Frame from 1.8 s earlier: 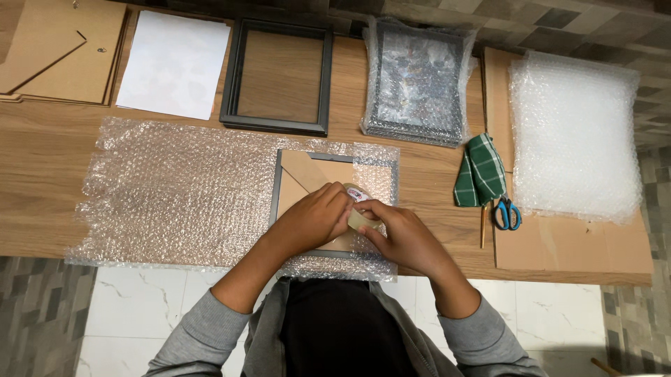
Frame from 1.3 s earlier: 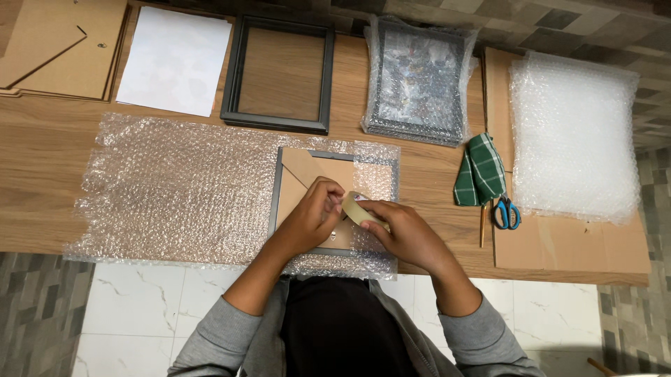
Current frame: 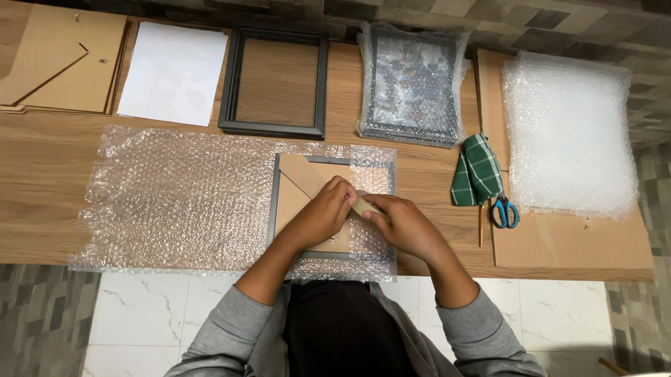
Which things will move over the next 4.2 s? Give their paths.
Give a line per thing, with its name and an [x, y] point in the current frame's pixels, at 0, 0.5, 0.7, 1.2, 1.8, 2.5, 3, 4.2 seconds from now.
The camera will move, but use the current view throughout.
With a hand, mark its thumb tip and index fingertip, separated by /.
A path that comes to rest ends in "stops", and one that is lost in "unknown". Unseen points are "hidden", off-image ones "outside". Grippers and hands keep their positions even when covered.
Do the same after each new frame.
clear tape roll: [364, 205] [386, 206] [403, 207] [443, 222] [440, 227] [465, 235] [452, 233] [453, 233]
blue-handled scissors: [503, 207] [503, 207] [503, 207] [503, 207] [503, 207] [503, 207] [502, 211] [497, 234]
left hand: [351, 201]/[349, 203] [376, 205]/[376, 200] [392, 203]/[392, 190] [436, 212]/[432, 210] [434, 217]/[427, 218] [465, 236]/[447, 216] [454, 229]/[451, 205] [454, 235]/[459, 206]
right hand: [366, 213]/[359, 199] [387, 213]/[381, 201] [405, 215]/[399, 202] [444, 229]/[439, 213] [440, 230]/[437, 219] [474, 229]/[485, 212] [506, 223]/[520, 207] [498, 256]/[495, 231]

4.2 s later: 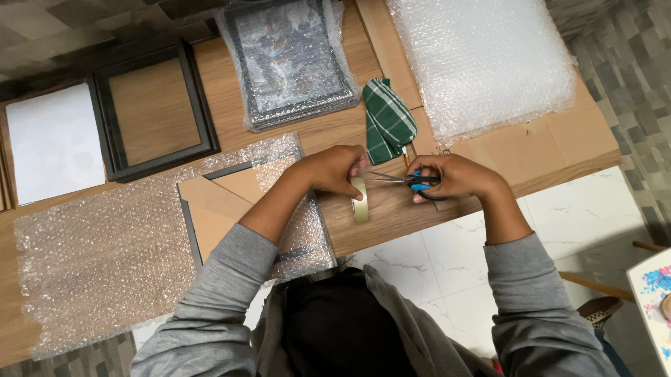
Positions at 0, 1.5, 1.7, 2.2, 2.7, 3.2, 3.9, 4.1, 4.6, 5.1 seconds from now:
clear tape roll: [360, 200] [358, 205] [359, 204] [359, 204] [359, 205] [359, 204] [359, 202] [358, 204] [340, 200] [218, 217]
blue-handled scissors: [415, 181] [392, 181] [391, 180] [391, 179] [392, 179] [399, 181] [383, 197] [384, 194] [370, 188] [254, 205]
small piece of clear tape: hidden hidden hidden hidden hidden hidden [265, 165] [196, 176] [144, 174] [140, 176]
left hand: [358, 202]/[359, 169] [360, 177]/[357, 175] [359, 175]/[357, 174] [359, 174]/[357, 173] [360, 172]/[357, 172] [350, 168]/[357, 165] [263, 156]/[265, 150] [187, 159]/[192, 164] [133, 173]/[138, 175] [125, 176]/[136, 176]
right hand: [414, 206]/[410, 179] [395, 203]/[391, 177] [394, 204]/[390, 178] [393, 202]/[390, 176] [396, 202]/[392, 177] [398, 215]/[395, 177] [360, 203]/[374, 185] [363, 204]/[374, 190] [349, 196]/[357, 181] [230, 223]/[234, 201]

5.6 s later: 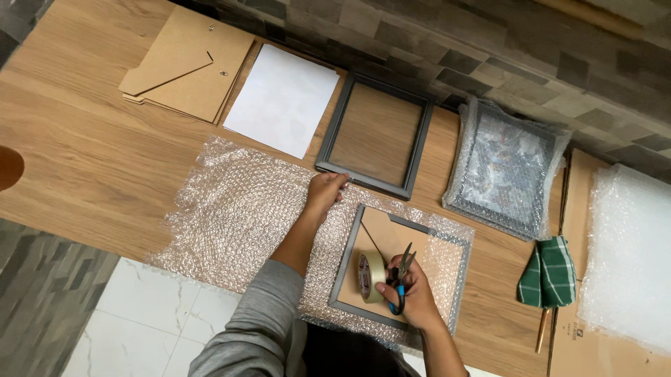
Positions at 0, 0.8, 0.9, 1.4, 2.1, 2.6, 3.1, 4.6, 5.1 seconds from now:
clear tape roll: [371, 276] [370, 280] [371, 281] [386, 283] [429, 324] [419, 321] [384, 328] [303, 265] [305, 264]
blue-handled scissors: [398, 282] [398, 285] [398, 286] [415, 293] [446, 336] [434, 315] [402, 292] [342, 232] [341, 232]
left hand: [348, 175]/[348, 181] [347, 175]/[343, 180] [348, 174]/[338, 179] [386, 267]/[387, 240] [426, 325]/[438, 311] [415, 302]/[416, 301] [387, 297]/[383, 292] [302, 232]/[304, 230] [305, 232]/[305, 229]
right hand: [377, 285]/[389, 270] [376, 286]/[389, 275] [376, 286]/[389, 274] [391, 294]/[407, 277] [422, 334]/[441, 315] [413, 320]/[426, 302] [384, 299]/[394, 286] [345, 257]/[342, 231] [345, 255]/[342, 230]

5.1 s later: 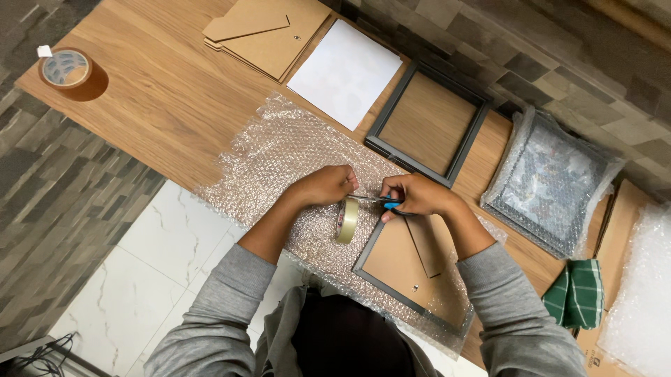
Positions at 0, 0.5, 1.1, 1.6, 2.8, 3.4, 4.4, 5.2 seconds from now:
blue-handled scissors: [385, 201] [385, 205] [387, 221] [376, 238] [387, 236] [387, 235] [369, 237] [373, 231]
small piece of clear tape: hidden hidden hidden [357, 194] [386, 148] [384, 147] [378, 151] [378, 151]
left hand: [354, 190]/[353, 189] [352, 188]/[354, 189] [354, 187]/[357, 190] [361, 182]/[361, 186] [384, 145]/[377, 149] [387, 146]/[376, 151] [346, 227]/[355, 207] [354, 211]/[358, 208]
right hand: [384, 223]/[385, 200] [381, 231]/[382, 201] [386, 233]/[390, 203] [350, 239]/[370, 224] [361, 234]/[380, 223] [362, 234]/[381, 224] [346, 243]/[364, 224] [351, 230]/[370, 220]

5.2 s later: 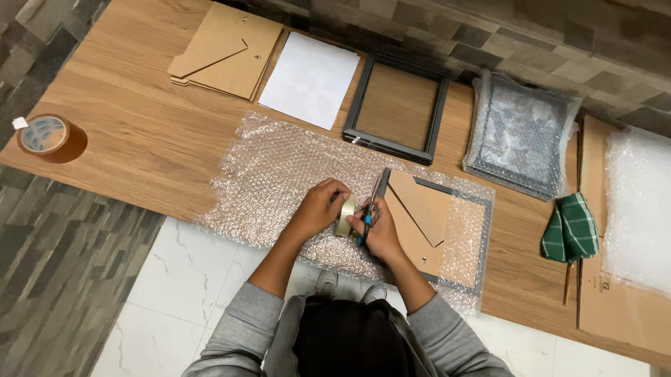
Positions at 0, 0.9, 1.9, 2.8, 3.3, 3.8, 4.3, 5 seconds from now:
clear tape roll: [345, 217] [345, 208] [344, 202] [345, 203] [345, 205] [344, 206] [345, 206] [349, 205]
blue-handled scissors: [368, 215] [380, 206] [379, 185] [380, 184] [382, 185] [389, 210] [369, 216] [375, 220]
small piece of clear tape: hidden hidden hidden hidden hidden [343, 178] [344, 175] [344, 135]
left hand: [346, 199]/[349, 195] [342, 184]/[345, 180] [351, 199]/[348, 174] [352, 202]/[350, 175] [350, 204]/[351, 175] [348, 204]/[348, 168] [349, 198]/[349, 160] [347, 133]/[344, 138]
right hand: [347, 219]/[363, 205] [368, 214]/[381, 196] [378, 207]/[378, 182] [379, 206]/[379, 180] [380, 207]/[380, 181] [372, 232]/[376, 204] [348, 218]/[365, 206] [352, 220]/[368, 208]

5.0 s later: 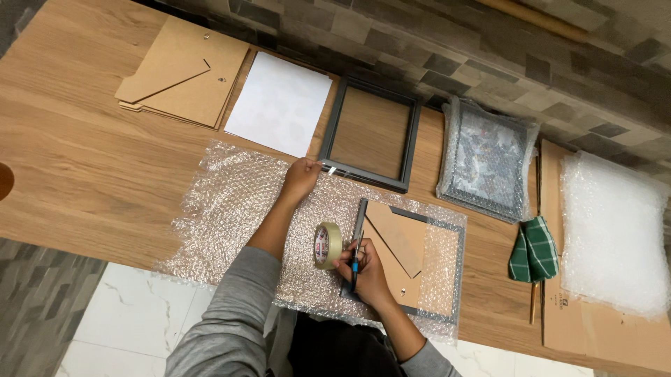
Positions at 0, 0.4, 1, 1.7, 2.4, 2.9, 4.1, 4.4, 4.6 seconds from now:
clear tape roll: [328, 246] [326, 246] [326, 246] [327, 247] [329, 257] [333, 265] stops
blue-handled scissors: [355, 261] [355, 261] [354, 259] [354, 257] [352, 258] [354, 260] [377, 244] [380, 243] [373, 242]
left hand: [323, 165]/[320, 169] [321, 164]/[317, 168] [323, 167]/[316, 172] [322, 228]/[320, 212] [326, 242]/[326, 237] [326, 251]/[326, 249] [327, 254]/[324, 239] [339, 269]/[325, 244] [337, 264]/[325, 240]
right hand: [332, 263]/[348, 248] [331, 263]/[347, 248] [332, 261]/[347, 246] [331, 264]/[344, 246] [333, 271]/[343, 248] [336, 272]/[345, 249] [372, 267]/[373, 237] [378, 266]/[376, 236] [373, 267]/[369, 238]

